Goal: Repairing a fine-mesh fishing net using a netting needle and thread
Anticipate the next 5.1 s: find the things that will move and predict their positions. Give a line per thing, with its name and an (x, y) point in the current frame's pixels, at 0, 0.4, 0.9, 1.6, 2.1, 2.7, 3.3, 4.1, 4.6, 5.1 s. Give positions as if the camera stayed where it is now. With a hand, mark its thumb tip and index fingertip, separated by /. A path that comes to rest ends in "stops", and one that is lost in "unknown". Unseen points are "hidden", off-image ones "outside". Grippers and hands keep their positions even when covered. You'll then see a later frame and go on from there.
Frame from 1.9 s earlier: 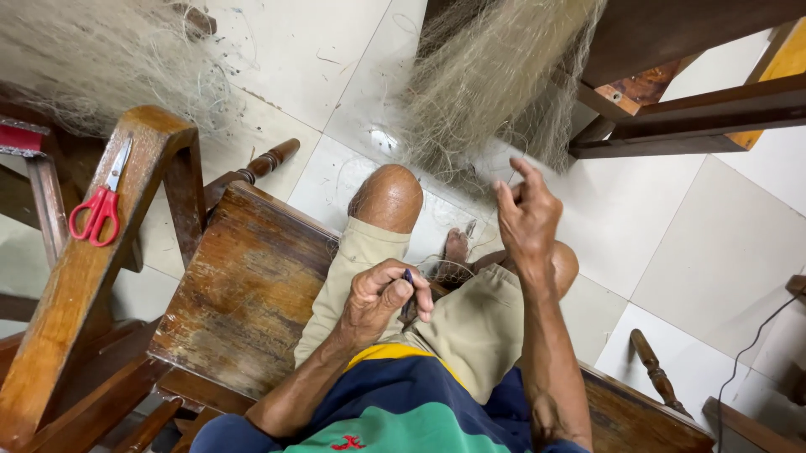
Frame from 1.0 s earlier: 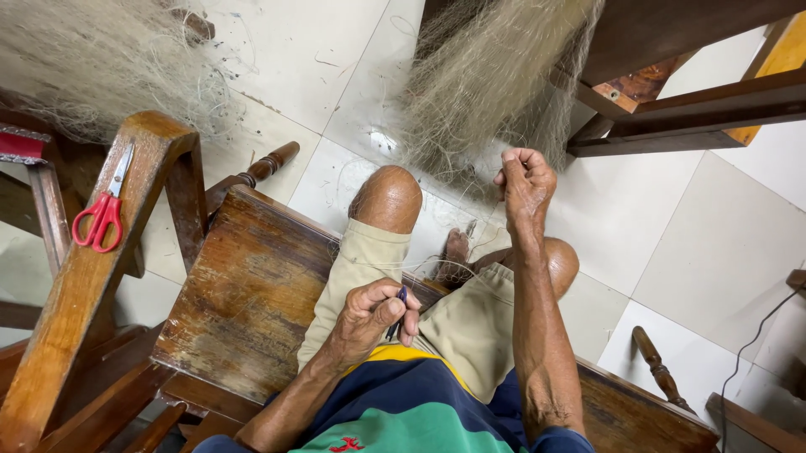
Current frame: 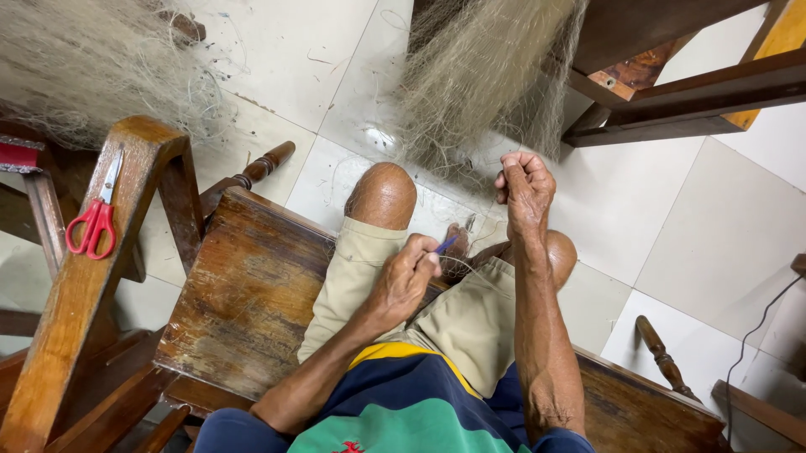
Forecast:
blue netting needle: (441, 248) (469, 192) (481, 173) (493, 175) (513, 175) (659, 205) (644, 237) (571, 249) (601, 302) (626, 346)
left hand: (432, 256)/(439, 251) (458, 202)/(471, 197) (473, 179)/(475, 179) (483, 180)/(488, 176) (477, 194)/(472, 166) (477, 211)/(473, 176) (469, 231)/(480, 221) (515, 248)/(514, 218) (576, 309)/(589, 287) (602, 352)/(624, 332)
right hand: (509, 158)/(504, 158) (507, 162)/(503, 161) (507, 166)/(503, 166) (502, 171)/(497, 170) (552, 175)/(549, 170) (711, 198)/(711, 186) (686, 216)/(667, 216) (582, 238)/(569, 235) (608, 310)/(618, 293) (505, 198)/(508, 183)

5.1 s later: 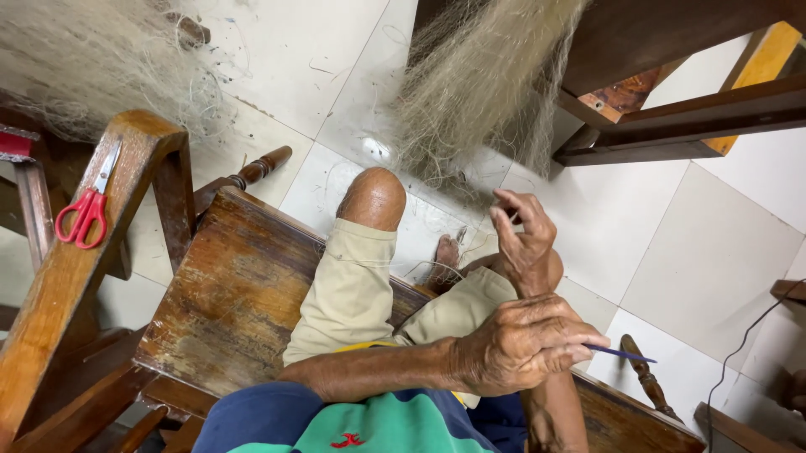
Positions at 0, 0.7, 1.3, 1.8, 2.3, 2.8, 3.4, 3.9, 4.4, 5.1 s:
blue netting needle: (607, 350) (530, 230) (412, 46) (470, 207) (462, 145) (479, 137) (495, 160) (495, 166) (498, 173) (585, 196)
fine-mesh fishing net: (481, 88) (484, 89) (493, 83) (490, 76) (487, 73) (490, 72) (491, 73) (486, 75) stops
left hand: (584, 355)/(606, 336) (522, 244)/(533, 224) (404, 31)/(413, 24) (466, 202)/(475, 202) (449, 143)/(450, 144) (468, 136)/(469, 136) (486, 155)/(490, 154) (490, 165)/(495, 159) (496, 172)/(500, 149) (480, 198)/(485, 147)
right hand: (496, 206)/(500, 192) (513, 194)/(513, 191) (532, 182)/(530, 180) (529, 171)/(527, 172) (527, 161)/(525, 162) (529, 161)/(527, 161) (530, 151)/(529, 151) (521, 155)/(518, 153) (532, 167)/(541, 154) (636, 214)/(679, 206)

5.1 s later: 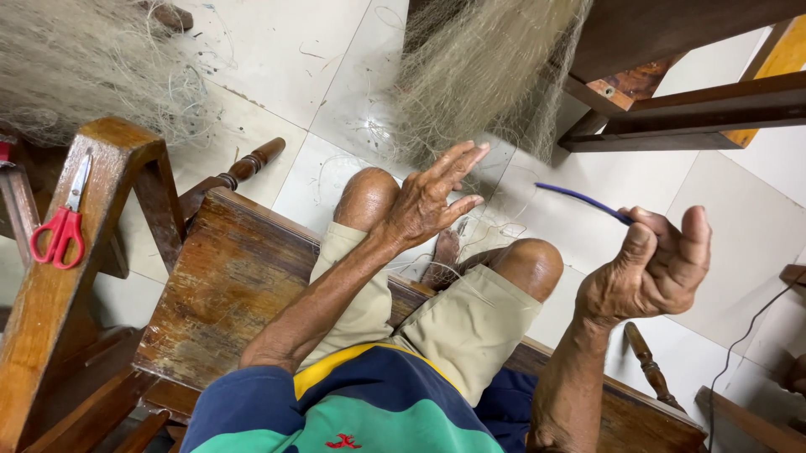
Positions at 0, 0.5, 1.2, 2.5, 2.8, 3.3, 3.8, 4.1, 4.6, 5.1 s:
blue netting needle: (592, 203) (625, 258) hidden hidden hidden hidden hidden hidden (505, 339) (486, 326)
fine-mesh fishing net: (484, 76) (485, 78) (482, 82) (480, 90) (480, 92) (479, 94) (475, 95) (475, 101) stops
left hand: (479, 200)/(484, 147) (473, 196)/(478, 156) (469, 192)/(469, 184) (480, 188)/(475, 170) (479, 181)/(476, 166) (467, 179)/(461, 172) (464, 177)/(461, 168) (462, 184)/(456, 184) (462, 191)/(457, 194) (459, 194)/(453, 197)
right hand: (648, 224)/(696, 217) (703, 264)/(749, 242) (524, 265)/(544, 227) (602, 323)/(597, 317) (588, 330)/(584, 323) (512, 309)/(507, 306) (508, 315)/(502, 319) (520, 341)/(515, 342) (536, 353)/(528, 361) (514, 299)/(507, 307)

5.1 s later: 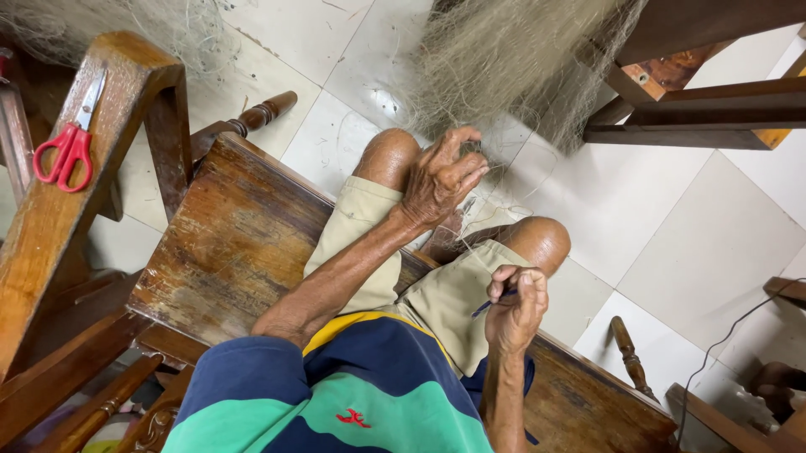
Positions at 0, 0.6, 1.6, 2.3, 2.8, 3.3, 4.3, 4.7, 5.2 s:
blue netting needle: (495, 299) (513, 310) hidden hidden hidden hidden hidden hidden hidden
left hand: (485, 163)/(479, 165) (488, 165)/(482, 166) (485, 177)/(481, 176) (513, 190)/(491, 164) (496, 168)/(494, 166) (473, 166)/(488, 136) (466, 164)/(477, 159) (473, 171)/(478, 172) (472, 178)/(482, 175)
right hand: (526, 275)/(518, 282) (540, 276)/(542, 272) (498, 272)/(492, 278) (473, 291)/(470, 291) (467, 291)/(464, 293) (475, 293)/(470, 293) (493, 295)/(488, 295) (511, 301)/(506, 301) (506, 309)/(501, 310)

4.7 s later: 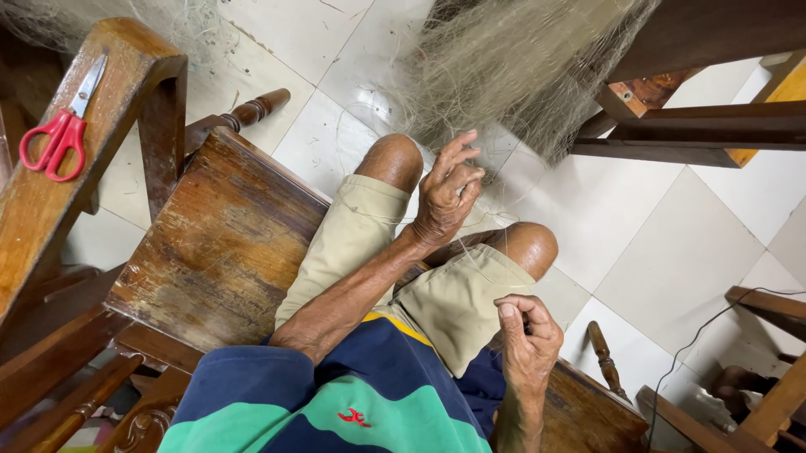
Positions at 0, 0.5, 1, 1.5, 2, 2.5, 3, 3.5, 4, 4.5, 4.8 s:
blue netting needle: hidden hidden hidden hidden hidden hidden hidden hidden hidden (557, 303) (573, 308)
fine-mesh fishing net: (516, 73) (518, 74) (516, 74) (515, 71) (520, 68) (526, 62) (533, 58) (534, 57) (535, 58) (536, 55) (544, 59)
left hand: (473, 175)/(479, 177) (472, 182)/(482, 180) (471, 178)/(480, 182) (472, 181)/(483, 185) (471, 188)/(481, 192) (473, 187)/(487, 187) (502, 206)/(496, 188) (494, 196)/(502, 188) (535, 250)/(531, 242) (508, 205)/(513, 200) (504, 196)/(502, 193)
right hand: (507, 304)/(501, 303) (501, 311)/(496, 312) (523, 331)/(514, 332) (532, 333)/(525, 335) (565, 334)/(557, 338) (553, 326)/(543, 330) (550, 324)/(539, 329) (537, 321)/(527, 321) (546, 307)/(535, 308) (587, 285)/(589, 255) (611, 282)/(596, 271)

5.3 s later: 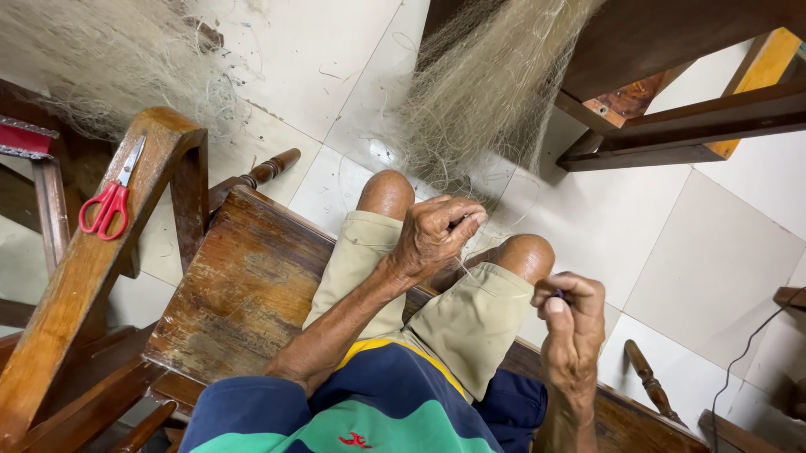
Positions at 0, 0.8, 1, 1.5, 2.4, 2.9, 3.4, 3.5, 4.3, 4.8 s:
blue netting needle: (559, 296) (501, 198) (499, 199) (494, 201) (487, 207) (497, 208) (539, 232) (558, 249) (522, 251) (479, 275)
left hand: (483, 215)/(481, 215) (501, 234)/(503, 231) (501, 233)/(505, 231) (499, 235)/(504, 230) (460, 194)/(468, 206) (474, 195)/(478, 207) (481, 203)/(484, 207) (483, 207)/(485, 208) (482, 217)/(482, 213) (477, 220)/(483, 216)
right hand: (558, 300)/(551, 282) (500, 199)/(499, 194) (499, 199)/(500, 195) (496, 201)/(497, 196) (491, 207)/(506, 205) (487, 210)/(490, 195) (555, 246)/(557, 239) (578, 262)/(580, 254) (498, 246)/(512, 227) (462, 263)/(455, 263)

